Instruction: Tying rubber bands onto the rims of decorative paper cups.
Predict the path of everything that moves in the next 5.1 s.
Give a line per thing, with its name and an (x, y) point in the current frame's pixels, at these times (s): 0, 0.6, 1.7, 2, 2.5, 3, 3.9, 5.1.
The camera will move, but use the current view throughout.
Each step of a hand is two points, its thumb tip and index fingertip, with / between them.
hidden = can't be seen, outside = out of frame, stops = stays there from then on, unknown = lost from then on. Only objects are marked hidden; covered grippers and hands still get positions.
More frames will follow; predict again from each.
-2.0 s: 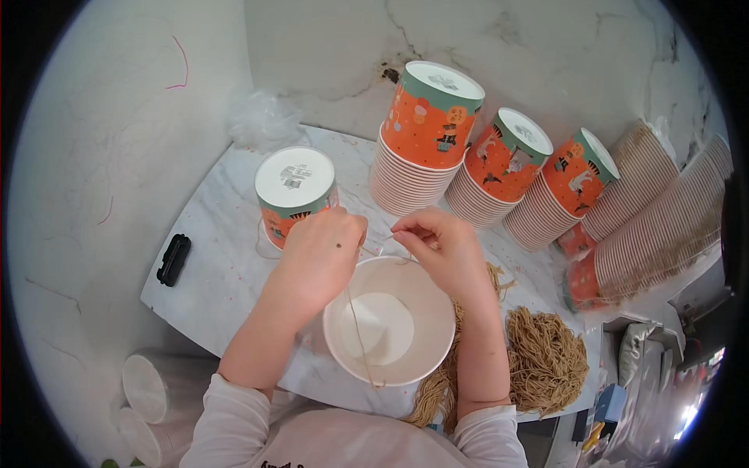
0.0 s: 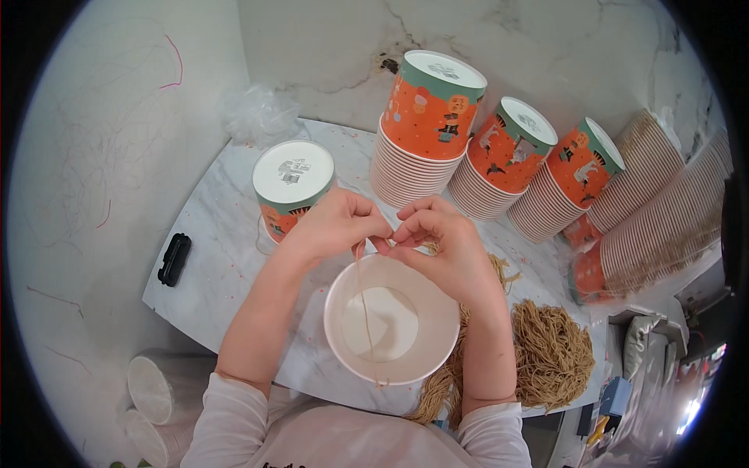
orange and green paper cup: (391, 318) (391, 318) (391, 318) (391, 301) stops
tan string handle: (365, 309) (371, 306) (385, 302) (384, 289) (385, 289) (380, 283) (378, 286) (376, 288)
left hand: (386, 231)/(384, 241) (385, 227)/(385, 231) (399, 231)/(399, 225) (403, 218)/(400, 213) (405, 214)/(402, 209) (398, 211)/(394, 203) (388, 231)/(391, 230) (376, 219)/(372, 222)
right hand: (399, 250)/(403, 238) (396, 241)/(399, 234) (409, 234)/(414, 226) (416, 215)/(421, 214) (416, 210)/(421, 206) (407, 214)/(409, 208) (408, 221)/(407, 220) (399, 234)/(406, 226)

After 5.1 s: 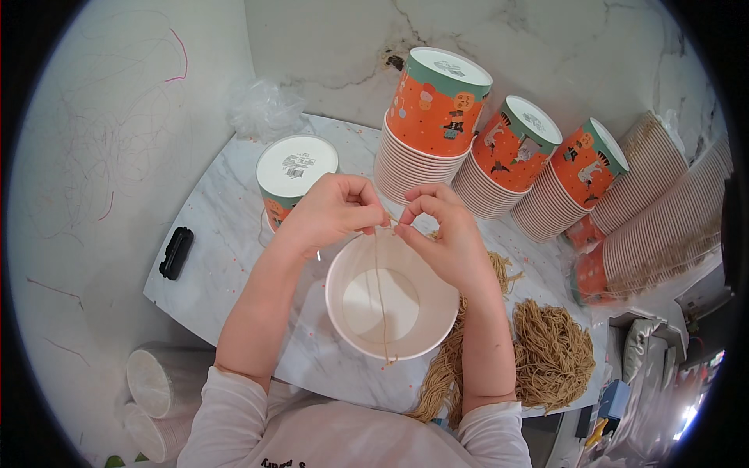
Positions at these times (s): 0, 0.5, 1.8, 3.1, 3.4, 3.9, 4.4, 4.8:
orange and green paper cup: (391, 296) (394, 299) (395, 300) (398, 296) (400, 298) (400, 301) (392, 306) (399, 314)
tan string handle: (379, 283) (374, 281) (386, 282) (364, 274) (372, 276) (372, 280) (356, 280) (359, 343)
left hand: (381, 215)/(377, 218) (373, 208)/(371, 212) (399, 216)/(396, 210) (361, 193)/(337, 188) (367, 197)/(357, 192) (367, 209)/(366, 197) (352, 199)/(346, 186) (394, 300)/(399, 269)
right hand: (404, 230)/(411, 222) (411, 241)/(416, 234) (411, 218)/(416, 210) (410, 223)/(407, 225) (412, 227)/(410, 231) (410, 231)/(404, 235) (409, 239)/(403, 241) (431, 203)/(423, 207)

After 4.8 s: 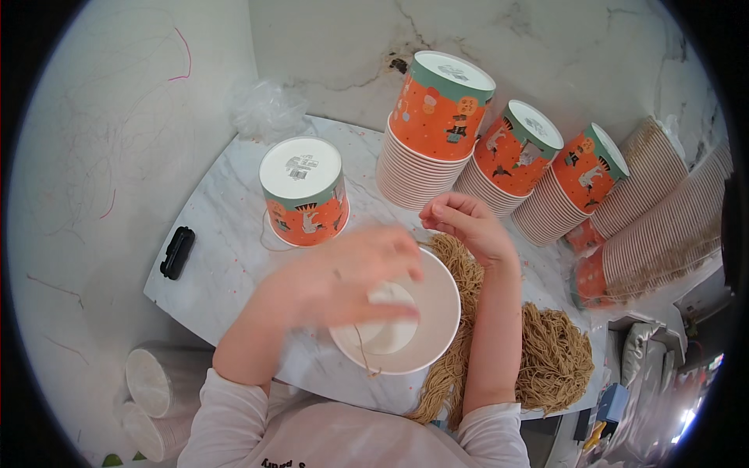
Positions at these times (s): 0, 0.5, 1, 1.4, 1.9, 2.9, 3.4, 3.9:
orange and green paper cup: (400, 316) (405, 309) (376, 119) (388, 137) (327, 132) (288, 154) (301, 175) (305, 175)
tan string handle: (360, 344) (315, 265) (271, 173) hidden hidden hidden hidden hidden
left hand: (396, 302)/(401, 272) (376, 320)/(386, 295) (254, 123)/(280, 112) (288, 125)/(313, 120) (254, 117)/(256, 134) (266, 135)/(256, 131) (267, 137)/(259, 149) (256, 133)/(262, 170)
right hand: (433, 206)/(424, 210) (453, 190)/(438, 205) (484, 173)/(471, 148) (493, 239)/(514, 140) (348, 173)/(405, 82) (295, 178)/(329, 125) (311, 183)/(340, 157) (308, 185)/(342, 166)

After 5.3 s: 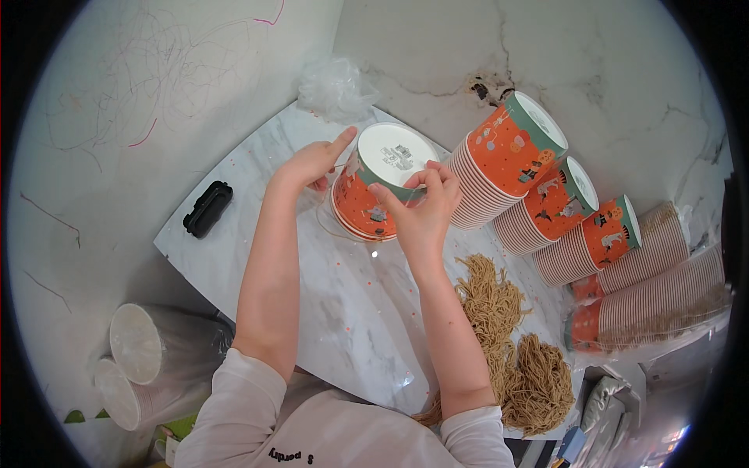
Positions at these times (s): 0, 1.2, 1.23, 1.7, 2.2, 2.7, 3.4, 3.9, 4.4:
orange and green paper cup: (382, 179) (387, 156) (385, 157) (400, 150) stops
orange and green paper cup: (516, 144) (516, 144) (516, 144) (517, 143) (507, 139) (513, 124) (454, 142) (441, 283) (444, 273)
left hand: (356, 127)/(333, 162) (383, 141)/(362, 99) (387, 137)/(365, 94) (527, 145)/(525, 101) (537, 144)/(532, 128) (549, 117)/(542, 100) (437, 171)/(434, 156) (510, 254)/(518, 201) (510, 226)/(510, 217)
right hand: (378, 191)/(412, 188) outside outside outside outside outside (535, 250)/(554, 225) (544, 249)/(541, 241) (579, 267)/(574, 252)

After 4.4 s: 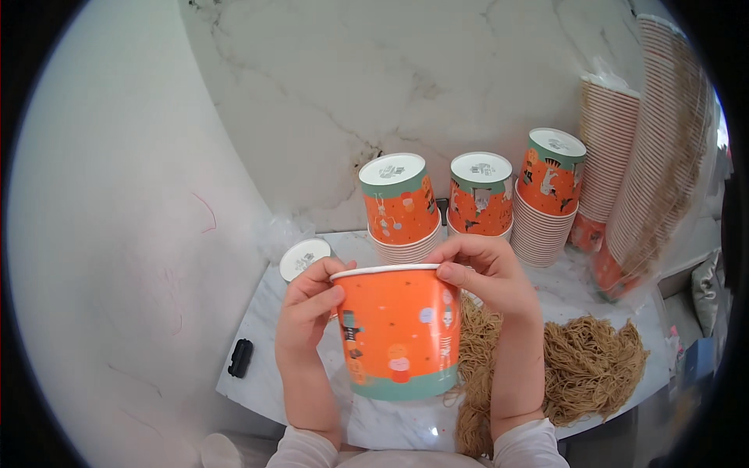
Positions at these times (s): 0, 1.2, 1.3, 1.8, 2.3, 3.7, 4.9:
orange and green paper cup: (397, 331) (396, 332) (407, 334) (387, 319) (386, 306) (386, 288) (404, 263)
left hand: (340, 289)/(344, 281) (341, 317)/(347, 309) (354, 327)/(363, 310) (364, 316)/(365, 282) (371, 310)/(367, 274) (369, 292)/(363, 281) (360, 279)/(366, 269)
right hand: (438, 269)/(428, 260) (418, 284)/(407, 278) (415, 286)/(406, 281) (398, 298)/(381, 284) (399, 298)/(380, 284) (399, 285)/(390, 274) (437, 239)/(451, 211)

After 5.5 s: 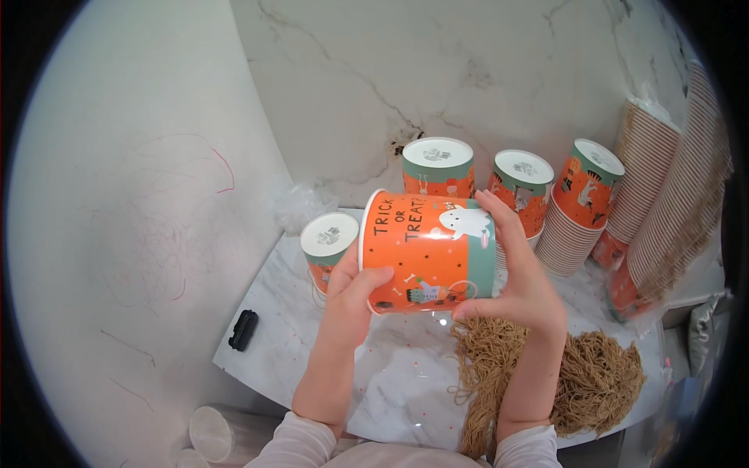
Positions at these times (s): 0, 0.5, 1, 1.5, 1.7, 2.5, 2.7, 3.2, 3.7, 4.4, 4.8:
orange and green paper cup: (427, 252) (436, 243) (431, 239) (434, 234) (434, 233) (422, 229) (422, 251) (390, 285) (381, 292) (391, 290) (396, 286)
left hand: (387, 272)/(392, 227) (387, 303)/(396, 242) (380, 282)/(390, 236) (385, 286)/(397, 248) (390, 277)/(398, 247) (390, 271)/(387, 223) (393, 282)/(399, 247) (395, 310)/(399, 294) (404, 313)/(403, 303) (414, 317)/(418, 310) (425, 317)/(422, 308)
right hand: (451, 321)/(482, 195) (490, 263)/(504, 186) (468, 291)/(513, 179) (477, 256)/(509, 183) (475, 255)/(512, 178) (464, 266)/(485, 196) (471, 266)/(480, 223) (501, 288)/(504, 283) (493, 306)/(492, 300) (502, 328)/(496, 324) (509, 331)/(504, 321)

